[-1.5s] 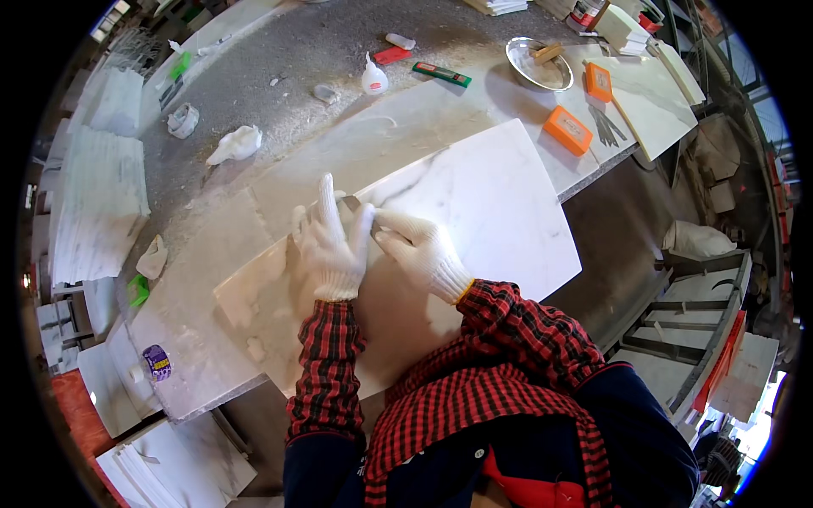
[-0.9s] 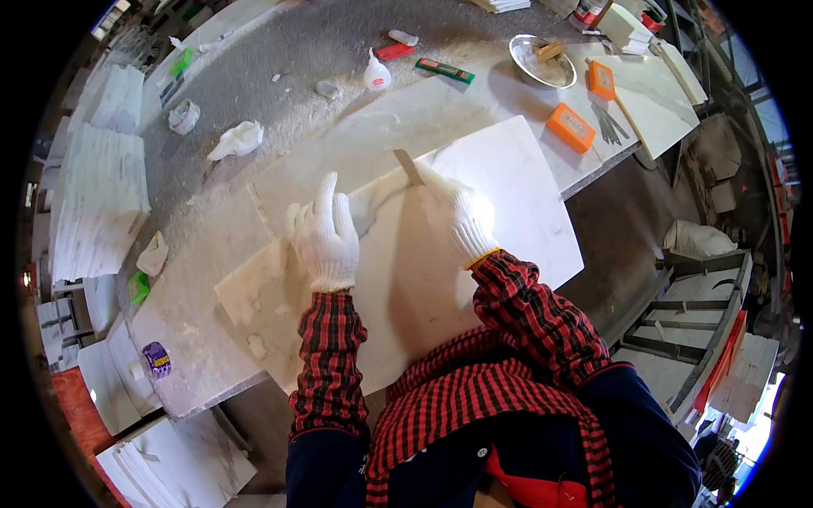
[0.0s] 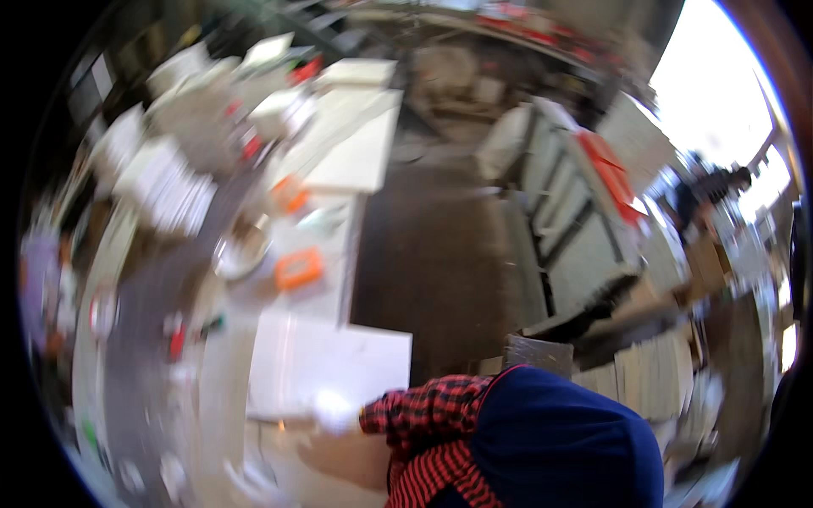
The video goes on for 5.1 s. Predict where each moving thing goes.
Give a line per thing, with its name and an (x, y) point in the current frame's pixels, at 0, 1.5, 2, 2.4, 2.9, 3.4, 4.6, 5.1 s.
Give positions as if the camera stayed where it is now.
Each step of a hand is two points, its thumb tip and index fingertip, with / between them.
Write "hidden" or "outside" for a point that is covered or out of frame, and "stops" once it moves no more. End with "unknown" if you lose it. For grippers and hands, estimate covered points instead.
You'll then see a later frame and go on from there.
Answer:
steel snap-off blade: (277, 423) (279, 379) (261, 373) (253, 399) (256, 367) (260, 336) (298, 345) (298, 345)
steel snap-off blade: hidden hidden hidden hidden hidden hidden (315, 221) (333, 245)
left hand: (262, 451)/(241, 453) (253, 464)/(237, 456) (243, 460)/(230, 456) (254, 447)/(257, 438) (282, 397)/(298, 372) (281, 368)/(281, 357) (311, 361)/(321, 358) (309, 361)/(319, 355)
right hand: (311, 424)/(293, 408) (312, 392)/(290, 374) (287, 388)/(268, 368) (289, 425)/(259, 392) (273, 360)/(260, 344) (287, 348)/(264, 327) (332, 254)/(327, 229) (344, 261)/(341, 233)

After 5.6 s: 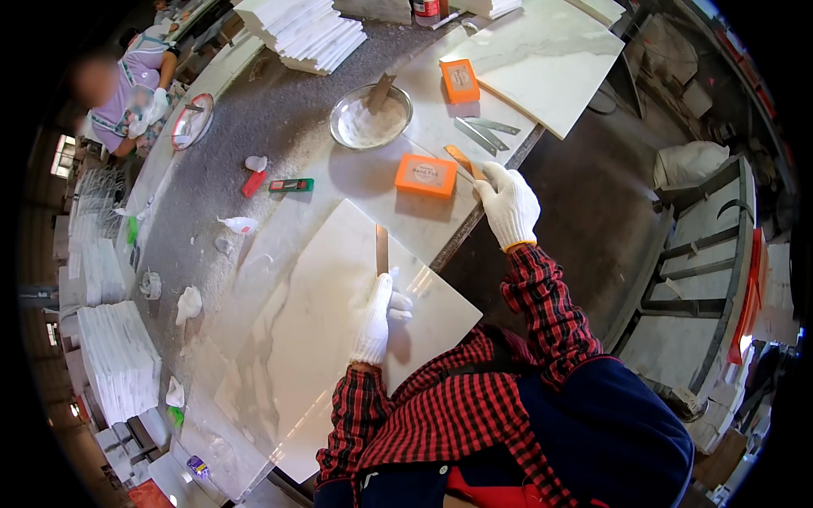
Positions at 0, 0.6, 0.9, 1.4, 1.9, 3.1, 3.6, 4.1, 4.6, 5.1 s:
steel snap-off blade: (382, 250) (388, 250) (391, 255) (395, 254) (397, 260) (385, 255) (396, 264) (390, 263) (384, 260) (373, 255)
steel snap-off blade: (462, 161) (460, 171) (397, 229) (398, 226) (396, 228) (371, 268) (388, 260) (388, 247) (375, 254) (432, 207)
left hand: (385, 276)/(393, 272) (389, 278)/(397, 273) (390, 279)/(403, 275) (395, 282)/(404, 276) (397, 288)/(404, 281) (382, 281)/(391, 273) (389, 290)/(394, 286) (389, 289)/(397, 284) (380, 291)/(389, 288) (373, 287)/(377, 282)
right hand: (479, 184)/(486, 170) (482, 194)/(481, 189) (431, 241)/(425, 233) (425, 240)/(425, 236) (421, 247)/(421, 240) (410, 283)/(409, 272) (417, 289)/(418, 282) (417, 272)/(418, 268) (405, 276)/(406, 268) (448, 235)/(445, 234)

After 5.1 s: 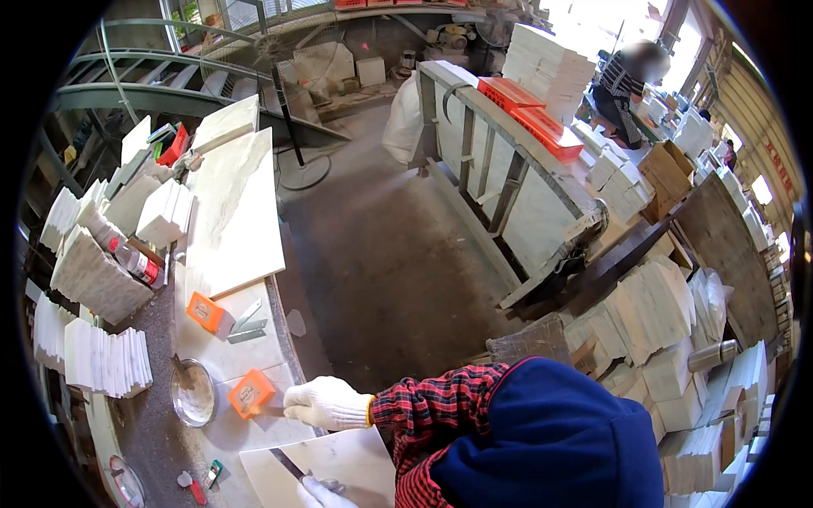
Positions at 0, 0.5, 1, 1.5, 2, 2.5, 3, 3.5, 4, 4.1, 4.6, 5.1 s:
large white marble tile: (324, 480) (324, 480) (324, 480) (324, 480) (324, 480) (324, 480) (324, 480) (324, 480) (324, 480) (324, 480) outside outside
steel snap-off blade: (288, 465) (288, 470) (276, 480) (266, 489) (289, 440) (284, 448) (294, 448) (296, 434) (298, 418) (320, 411) (330, 421) (331, 407)
steel snap-off blade: (269, 410) (283, 460) (277, 432) (272, 401) (276, 446) (271, 401) (257, 368) stops
left hand: (311, 481)/(313, 474) (298, 487)/(281, 483) (301, 489)/(295, 481) (287, 501)/(297, 495) (309, 460)/(305, 448) (306, 467)/(307, 455) (316, 468)/(320, 457) (329, 457)/(333, 445) (341, 469)/(341, 462) (335, 488)/(329, 483) outside outside
right hand: (293, 415)/(294, 414) (305, 453)/(311, 452) (295, 411)/(303, 414) (292, 398)/(302, 402) (303, 442)/(309, 446) (297, 405)/(296, 405) (273, 357)/(268, 341) (276, 403)/(282, 411) (311, 432)/(318, 440) (326, 421)/(328, 426) (337, 426)/(333, 427) (338, 416)/(337, 419)

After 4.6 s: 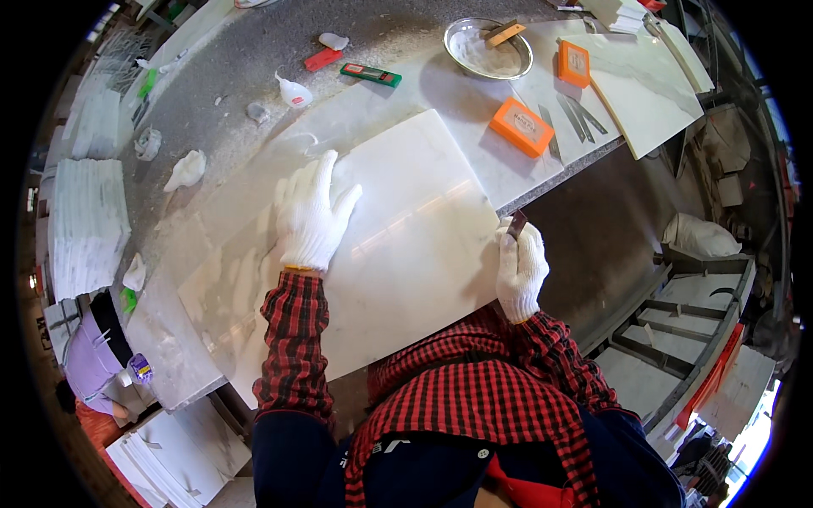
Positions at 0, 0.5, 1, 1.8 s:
steel snap-off blade: (516, 227) (519, 222) (527, 208) (459, 143)
left hand: (353, 190)/(332, 156) (346, 177)/(310, 173) (384, 168)/(346, 149) (395, 108)/(389, 94)
right hand: (511, 237)/(506, 231) (510, 231)/(502, 229) (517, 222)/(503, 228) (457, 176)/(461, 147)

